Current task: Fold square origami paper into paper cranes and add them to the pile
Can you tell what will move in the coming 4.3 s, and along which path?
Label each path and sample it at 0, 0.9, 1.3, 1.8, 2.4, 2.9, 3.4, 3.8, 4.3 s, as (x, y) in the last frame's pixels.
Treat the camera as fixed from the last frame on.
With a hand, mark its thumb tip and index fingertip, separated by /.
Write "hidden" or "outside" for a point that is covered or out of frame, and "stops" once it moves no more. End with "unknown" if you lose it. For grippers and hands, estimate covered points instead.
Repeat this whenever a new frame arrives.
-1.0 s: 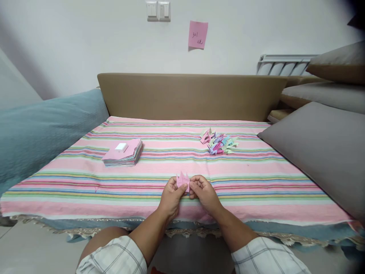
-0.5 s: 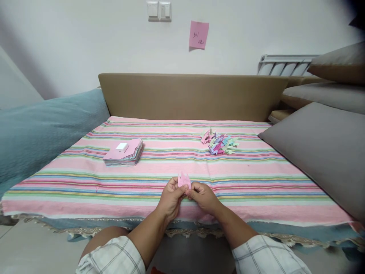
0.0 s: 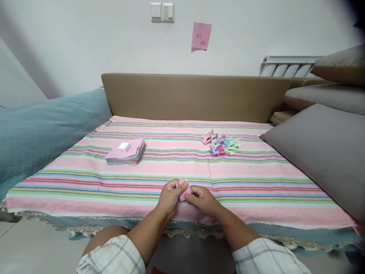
pink paper crane: (184, 190) (190, 186) (185, 191) (188, 195) (188, 197) (189, 199) (189, 193) (187, 192) (185, 190)
left hand: (188, 183)/(183, 191) (189, 185)/(185, 189) (189, 186)/(190, 190) (191, 192)/(193, 194) (192, 194)/(193, 195) (196, 199)/(193, 201) (194, 192)/(189, 199) (193, 190)/(190, 199) (191, 187)/(189, 195)
right hand: (184, 195)/(189, 201) (187, 190)/(186, 193) (188, 192)/(190, 194) (193, 191)/(190, 188) (193, 193)/(189, 183) (197, 195)/(195, 195) (195, 191)/(196, 193) (194, 190)/(193, 193) (194, 190)/(191, 190)

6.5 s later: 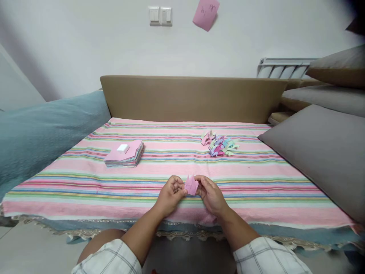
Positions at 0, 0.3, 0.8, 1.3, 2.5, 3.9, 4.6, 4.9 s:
left hand: (189, 191)/(182, 185) (185, 189)/(180, 190) (190, 190)/(183, 188) (187, 186)/(186, 188) (188, 185)/(189, 194) (185, 180)/(189, 190) (188, 184)/(187, 190) (187, 187)/(183, 193)
right hand: (201, 178)/(193, 180) (195, 183)/(193, 185) (190, 186)/(189, 186) (191, 184)/(192, 184) (190, 184)/(189, 191) (193, 181)/(192, 191) (194, 181)/(194, 181) (191, 186)/(193, 184)

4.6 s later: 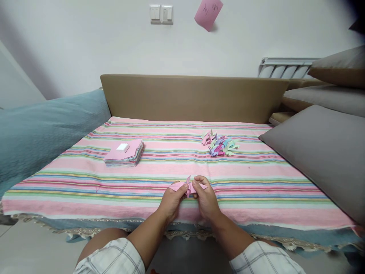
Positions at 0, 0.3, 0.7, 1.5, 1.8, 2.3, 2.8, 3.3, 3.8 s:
pink paper crane: (188, 187) (188, 188) (188, 189) (188, 183) (188, 182) (188, 180) (186, 180) (186, 181) (195, 152)
left hand: (188, 184)/(187, 190) (187, 187)/(183, 193) (189, 190)/(184, 196) (181, 177)/(181, 182) (180, 177)/(180, 181) (180, 178)/(178, 183) (180, 178)/(178, 186) (182, 180)/(179, 188) (175, 177)/(178, 184)
right hand: (194, 181)/(194, 180) (191, 186)/(193, 184) (196, 180)/(194, 188) (199, 175)/(198, 180) (199, 175)/(200, 177) (199, 176)/(200, 178) (191, 184)/(194, 180) (190, 184)/(190, 183) (200, 155)/(201, 157)

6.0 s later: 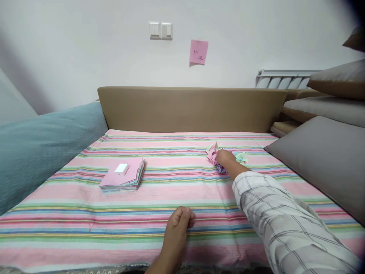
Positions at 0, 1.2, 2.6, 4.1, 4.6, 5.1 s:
pink square paper sheet: (123, 171) (123, 171) (129, 170) hidden (140, 164) (196, 210)
left hand: (190, 207)/(193, 219) (164, 189)/(166, 197) (126, 176)/(124, 179) unknown
right hand: (216, 158)/(217, 157) (220, 199)/(219, 199) (213, 212)/(210, 213) (214, 212)/(210, 213) (213, 211)/(210, 209) (230, 247)/(222, 224)

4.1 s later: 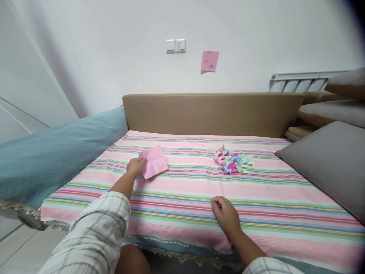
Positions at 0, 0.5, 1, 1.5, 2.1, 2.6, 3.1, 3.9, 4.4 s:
pink square paper sheet: hidden (155, 158) (200, 204) (202, 219) (200, 204) stops
right hand: (214, 202)/(212, 204) (213, 202)/(211, 200) (225, 230)/(220, 212) (218, 217)/(211, 209) (220, 209)/(219, 211) (219, 207)/(222, 214) (219, 206)/(222, 213) (204, 227)/(197, 211) (209, 231)/(204, 212)

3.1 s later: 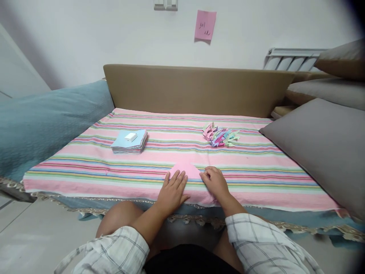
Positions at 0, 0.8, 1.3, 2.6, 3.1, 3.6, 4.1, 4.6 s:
left hand: (190, 196)/(189, 178) (187, 193)/(189, 178) (190, 194)/(189, 178) (186, 195)/(186, 176) (172, 184)/(172, 178) (166, 179)/(164, 181) (166, 178)/(166, 171) (167, 179)/(169, 174)
right hand: (202, 174)/(205, 178) (188, 190)/(182, 178) (193, 192)/(189, 179) (192, 192)/(190, 180) (192, 192)/(190, 180) (195, 188)/(193, 180) (204, 178)/(204, 173) (206, 178)/(204, 178)

